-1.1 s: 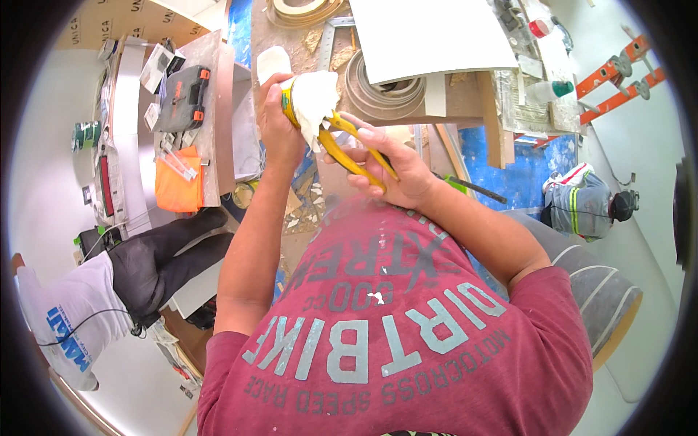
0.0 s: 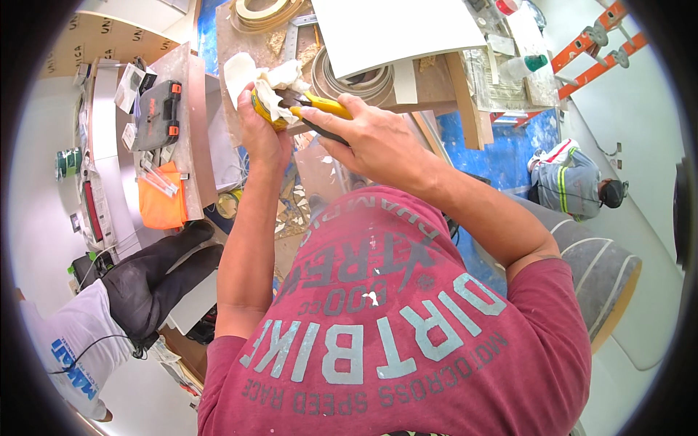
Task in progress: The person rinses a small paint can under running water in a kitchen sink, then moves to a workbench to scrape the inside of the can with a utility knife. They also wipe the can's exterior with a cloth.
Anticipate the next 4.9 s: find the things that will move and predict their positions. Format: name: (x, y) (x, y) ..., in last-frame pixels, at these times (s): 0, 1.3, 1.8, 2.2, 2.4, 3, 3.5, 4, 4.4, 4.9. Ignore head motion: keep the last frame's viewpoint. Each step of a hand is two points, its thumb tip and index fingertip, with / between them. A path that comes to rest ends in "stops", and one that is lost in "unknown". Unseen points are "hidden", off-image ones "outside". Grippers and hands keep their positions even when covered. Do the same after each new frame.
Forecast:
small yellow paint can: (266, 109) (248, 107) (243, 127) (256, 122) (256, 112) (260, 138) (258, 108) (282, 109) (294, 110) (279, 127)
yellow-handled pliers: (316, 110) (320, 136) (324, 129) (298, 112) (293, 112) (342, 138) (326, 120) (354, 118) (353, 129) (375, 136)
crumpled white cloth: (279, 85) (273, 98) (246, 97) (264, 92) (271, 94) (285, 147) (272, 81) (295, 82) (314, 74) (314, 74)
left hand: (240, 93)/(261, 75) (226, 88)/(253, 70) (222, 108)/(242, 86) (231, 101)/(254, 83) (236, 96)/(249, 85) (249, 107)/(275, 101) (237, 91)/(259, 69) (260, 95)/(278, 87) (273, 98)/(291, 98) (249, 114)/(284, 94)
right hand: (326, 143)/(308, 112) (343, 117)/(303, 130) (352, 126)/(326, 116) (317, 137)/(295, 110) (310, 133)/(290, 105) (345, 119)/(322, 134) (352, 109)/(320, 120) (375, 126)/(356, 112) (364, 137)/(355, 121) (385, 141)/(380, 126)

